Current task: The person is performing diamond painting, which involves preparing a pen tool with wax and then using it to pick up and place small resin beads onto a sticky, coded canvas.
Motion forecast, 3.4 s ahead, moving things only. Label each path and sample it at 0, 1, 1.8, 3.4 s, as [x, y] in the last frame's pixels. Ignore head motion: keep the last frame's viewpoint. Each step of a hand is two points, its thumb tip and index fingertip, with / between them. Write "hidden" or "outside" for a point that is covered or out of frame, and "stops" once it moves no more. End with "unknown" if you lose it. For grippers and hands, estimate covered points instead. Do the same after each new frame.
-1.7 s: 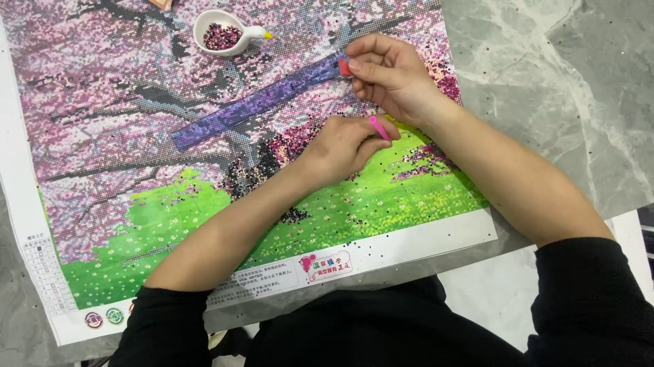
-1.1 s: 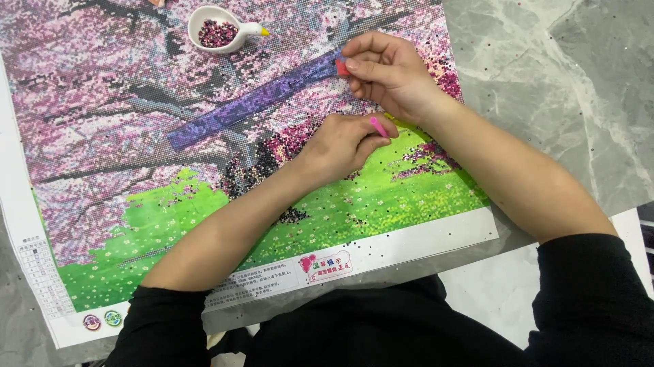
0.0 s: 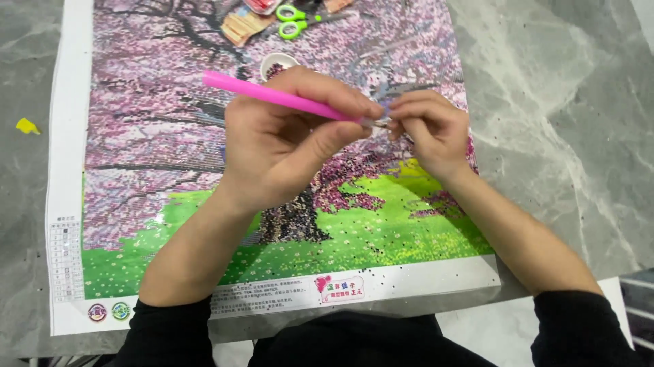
pink diamond painting pen: [294, 102] [321, 107] [329, 118] [341, 156]
small red wax square: hidden [438, 128] hidden [414, 126]
left hand: [362, 126]/[363, 106] [380, 143]/[384, 122] [384, 150]/[387, 129] [394, 139]/[399, 133]
right hand: [402, 110]/[391, 116] [404, 138]/[417, 134] [414, 144]/[425, 147] [394, 143]/[422, 74]

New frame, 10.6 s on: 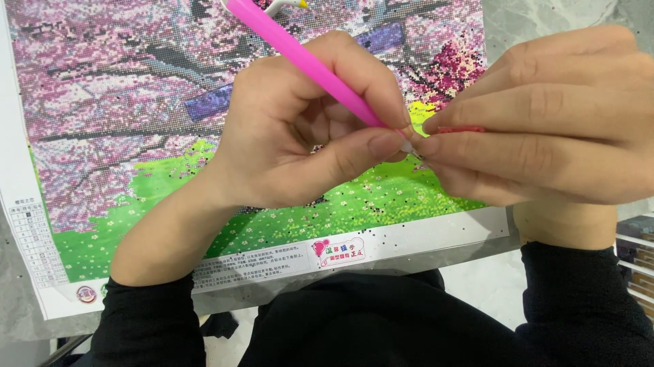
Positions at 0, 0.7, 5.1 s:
pink diamond painting pen: [323, 77] [318, 73] [315, 100]
small red wax square: [460, 129] [470, 119] hidden
left hand: [400, 141]/[401, 119] [405, 133]/[401, 107] [382, 153]/[387, 136]
right hand: [413, 152]/[429, 146] [422, 134]/[427, 138] [478, 159]/[518, 60]

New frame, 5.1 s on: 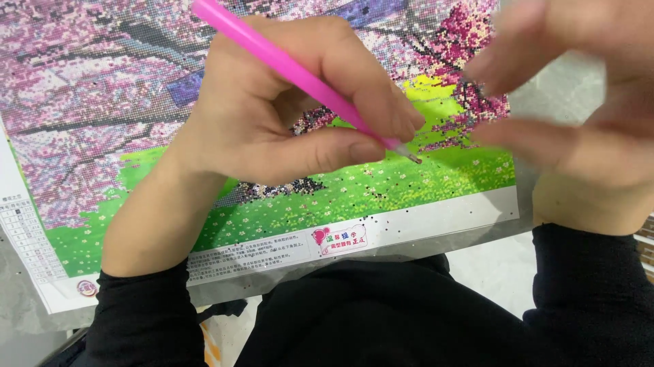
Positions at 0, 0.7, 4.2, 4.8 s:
pink diamond painting pen: [305, 82] [287, 97] [374, 68] [369, 49]
left hand: [386, 142]/[391, 123] [389, 161]/[393, 129] [386, 89]/[390, 88] [389, 81]/[382, 81]
right hand: [494, 139]/[549, 21] [537, 176]/[474, 118] [577, 102]/[591, 96] [521, 100]/[536, 97]

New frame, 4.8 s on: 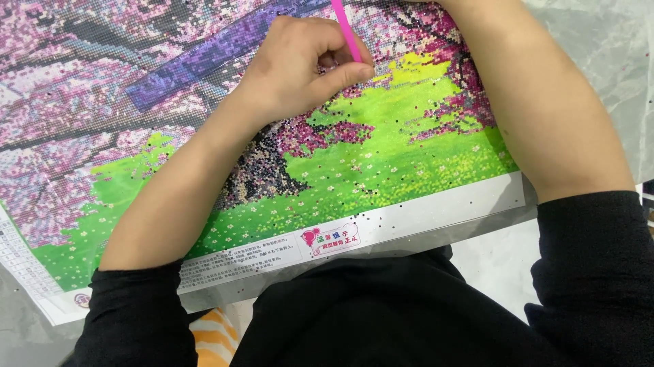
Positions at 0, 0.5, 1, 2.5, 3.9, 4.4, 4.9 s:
pink diamond painting pen: [347, 33] [356, 42] [354, 50] [352, 48] [321, 7] [331, 21] [351, 50]
left hand: [372, 69]/[366, 68] [376, 77]/[367, 72] [374, 81]/[378, 79] [371, 79]/[371, 72] [357, 38]/[355, 28] [362, 55]/[364, 49] [371, 79]/[373, 71]

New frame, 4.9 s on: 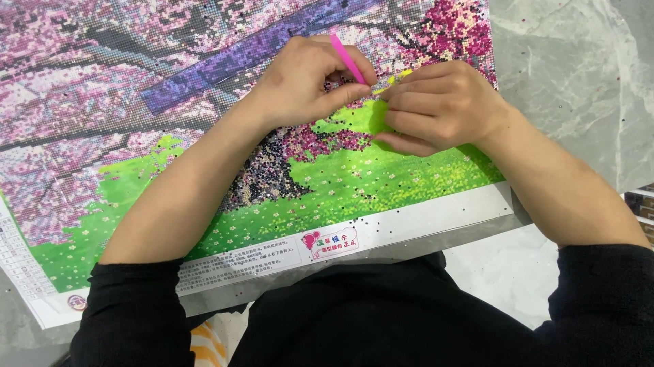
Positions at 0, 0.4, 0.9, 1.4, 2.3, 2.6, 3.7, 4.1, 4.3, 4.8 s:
pink diamond painting pen: [352, 63] [352, 66] [351, 70] [350, 71] [342, 63] [333, 49] [311, 55] [316, 58] [319, 59] [321, 51]
left hand: [370, 90]/[371, 83] [371, 91]/[373, 85] [371, 93]/[371, 87] [371, 95]/[371, 89] [367, 87]/[370, 83] [363, 79]/[368, 71] [359, 104]/[358, 80] [360, 101]/[360, 76] [361, 98]/[360, 76] [378, 93]/[379, 75]
right hand: [372, 133]/[394, 117] [371, 133]/[390, 116] [368, 136]/[386, 121] [368, 133]/[386, 120] [366, 134]/[387, 120] [368, 137]/[385, 119] [406, 93]/[399, 71] [380, 143]/[370, 97] [377, 139]/[369, 95] [391, 110]/[381, 89]

